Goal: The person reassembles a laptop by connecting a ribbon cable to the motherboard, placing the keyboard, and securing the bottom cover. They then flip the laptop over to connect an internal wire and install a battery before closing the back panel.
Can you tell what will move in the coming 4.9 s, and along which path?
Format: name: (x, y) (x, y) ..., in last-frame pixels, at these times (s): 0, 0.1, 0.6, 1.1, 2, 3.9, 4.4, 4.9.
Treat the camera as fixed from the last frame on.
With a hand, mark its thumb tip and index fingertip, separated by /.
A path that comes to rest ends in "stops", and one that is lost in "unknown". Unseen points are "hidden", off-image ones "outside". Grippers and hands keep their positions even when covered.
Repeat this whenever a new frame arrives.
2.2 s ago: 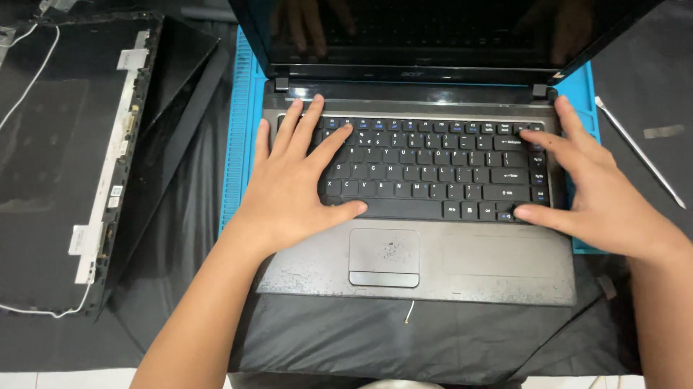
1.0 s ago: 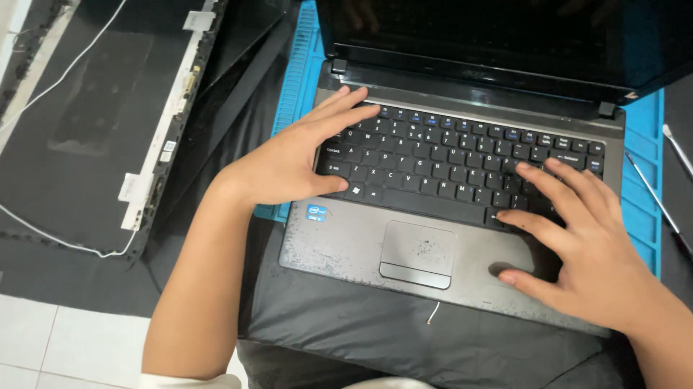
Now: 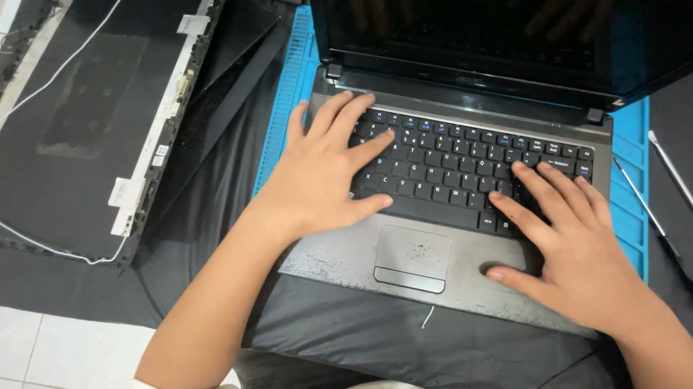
left hand: (384, 206)/(389, 136) (388, 210)/(394, 154) (394, 207)/(397, 135) (373, 157)/(356, 89) (387, 162)/(356, 90) (472, 179)/(442, 102) (407, 163)/(386, 92) (368, 152)/(341, 84)
right hand: (489, 272)/(496, 196) (489, 273)/(494, 197) (502, 257)/(514, 179) (582, 182)/(623, 126) (498, 171)/(528, 118) unknown

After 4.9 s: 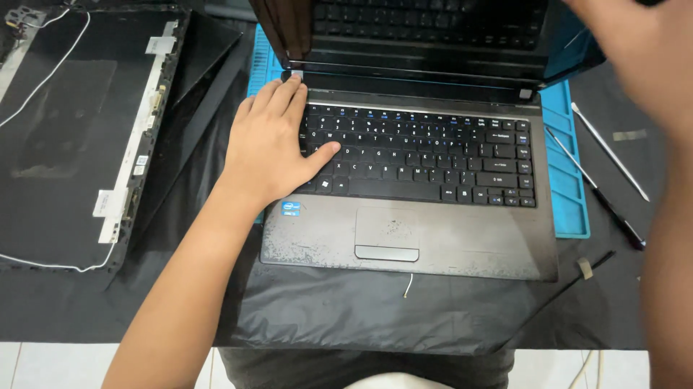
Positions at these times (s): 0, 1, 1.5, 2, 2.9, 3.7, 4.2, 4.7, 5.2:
black Acer laptop: (409, 151) (405, 145) (414, 156) (425, 173) (430, 183) (425, 185) (424, 182) (420, 178) (439, 137)
left hand: (333, 146)/(299, 84) (324, 143)/(291, 81) (310, 132)/(285, 85) (293, 138)/(293, 96) (249, 119)/(277, 84) (286, 136)/(277, 84) (287, 139)/(281, 88) (247, 164)/(275, 116) (274, 146)/(280, 88)
right hand: (593, 32)/(595, 30) (623, 61)/(639, 21) (625, 109)/(638, 76) (553, 215)/(580, 187) (505, 275)/(517, 249) (484, 290)/(493, 262) (473, 295)/(487, 262) (534, 271)/(507, 224) (630, 206)/(614, 141)

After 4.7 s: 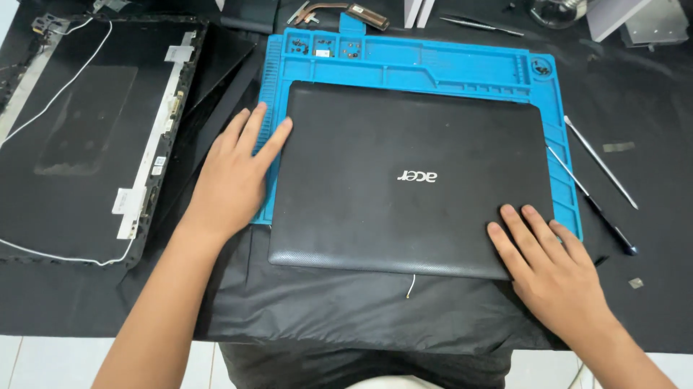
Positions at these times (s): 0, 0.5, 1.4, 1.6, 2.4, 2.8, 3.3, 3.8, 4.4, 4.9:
black Acer laptop: (414, 179) (430, 140) (437, 18) (436, 38) (428, 161) (426, 171) (418, 171) (412, 161) stops
thin white antenna wire: (412, 285) (412, 285) (412, 285) (412, 285) (412, 285) (412, 285) (412, 285) (362, 123) (363, 127) (438, 101)
left hand: (259, 164)/(288, 121) (287, 144)/(296, 94) outside outside (340, 139)/(299, 143) (342, 149)/(299, 163) (352, 168)/(319, 132) (350, 160)/(329, 117) (346, 157)/(333, 120) (351, 161)/(331, 118)
right hand: (518, 269)/(492, 223) (596, 205)/(578, 147) (547, 45)/outside (567, 37)/(585, 9) (533, 152)/(548, 165) (525, 156)/(555, 181) (494, 148)/(522, 143) (365, 111)/(358, 100) (363, 109)/(363, 105) (358, 121)/(343, 109)

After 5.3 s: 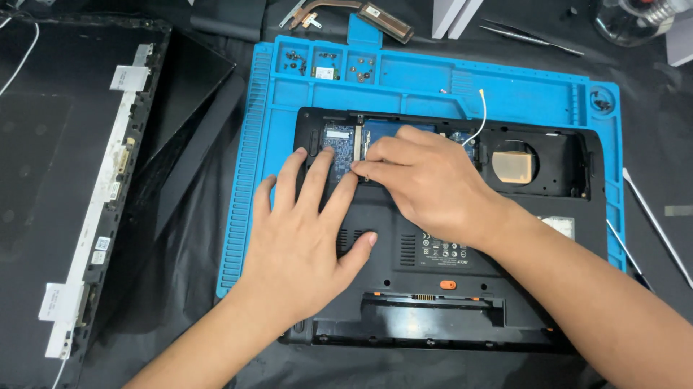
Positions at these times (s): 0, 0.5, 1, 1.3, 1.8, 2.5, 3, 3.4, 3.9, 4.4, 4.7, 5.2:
thin white antenna wire: (471, 138) (483, 138) (477, 141) (478, 143) (481, 151) (479, 143) (479, 148) (479, 147) (483, 148) (462, 124) (472, 119) (476, 120)
left hand: (371, 235)/(347, 170) (379, 240)/(349, 177) (368, 238)/(351, 178) (368, 240)/(353, 177) (372, 245)/(351, 180) (375, 250)/(354, 182) stops
right hand: (386, 185)/(358, 168) (381, 175)/(364, 161) (382, 185)/(358, 171) (390, 180)/(363, 168) (385, 186)/(362, 170) (383, 177)/(364, 166) (379, 181)/(361, 169) (381, 172)/(365, 167) (370, 172)/(374, 164) (363, 170)/(374, 164) (363, 168)/(372, 159) (377, 174)/(373, 163)

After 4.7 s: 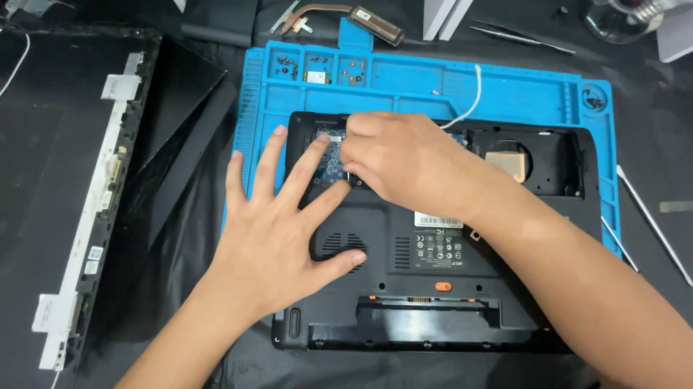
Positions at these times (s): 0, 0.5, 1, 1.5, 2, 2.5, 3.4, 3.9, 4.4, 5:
thin white antenna wire: (453, 121) (454, 124) (460, 120) (470, 115) (466, 120) (368, 174) (371, 178) (381, 179) stops
left hand: (361, 259)/(342, 190) (361, 257)/(339, 187) (350, 253)/(340, 182) (347, 254)/(336, 175) (343, 255)/(337, 175) (345, 258)/(336, 179) (354, 266)/(344, 186) (383, 257)/(361, 175) (383, 264)/(372, 185) (394, 255)/(378, 181)
right hand: (350, 171)/(359, 162) (364, 176)/(360, 166) (359, 172)/(359, 162) (369, 168)/(360, 166) (373, 173)/(364, 173) (383, 177)/(365, 176) (407, 188)/(388, 182) (417, 199)/(400, 188) (420, 194)/(403, 189) (412, 190)/(393, 184)

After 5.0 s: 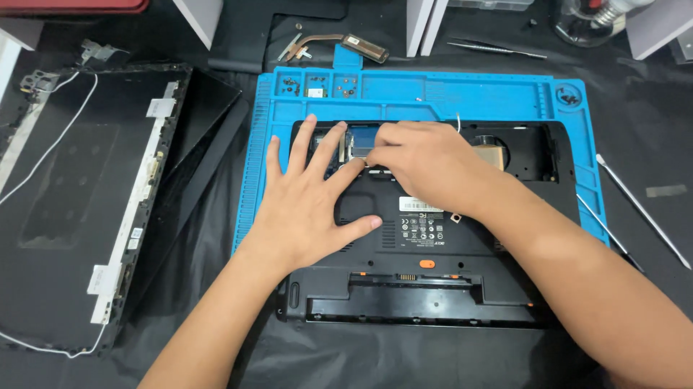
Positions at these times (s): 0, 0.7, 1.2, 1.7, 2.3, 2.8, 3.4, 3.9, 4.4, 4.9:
thin white antenna wire: (362, 159) (373, 164) (387, 164) (399, 164) (394, 161) (407, 157) (401, 163) (396, 158) (405, 162) (414, 160)
left hand: (378, 224)/(361, 161) (378, 226)/(360, 161) (378, 226)/(367, 164) (375, 228)/(375, 166) (386, 223)/(391, 161) (396, 227)/(397, 157) (400, 230)/(394, 160) (401, 228)/(393, 159) (398, 220)/(392, 159) (399, 219)/(403, 160)
right hand: (392, 169)/(375, 164) (400, 170)/(382, 163) (412, 164)/(402, 165) (431, 167)/(416, 164) (421, 168)/(406, 165) (413, 161)/(411, 158) (409, 162)/(416, 158) (404, 167)/(414, 159) (410, 158)/(413, 149) (434, 159)/(428, 154)

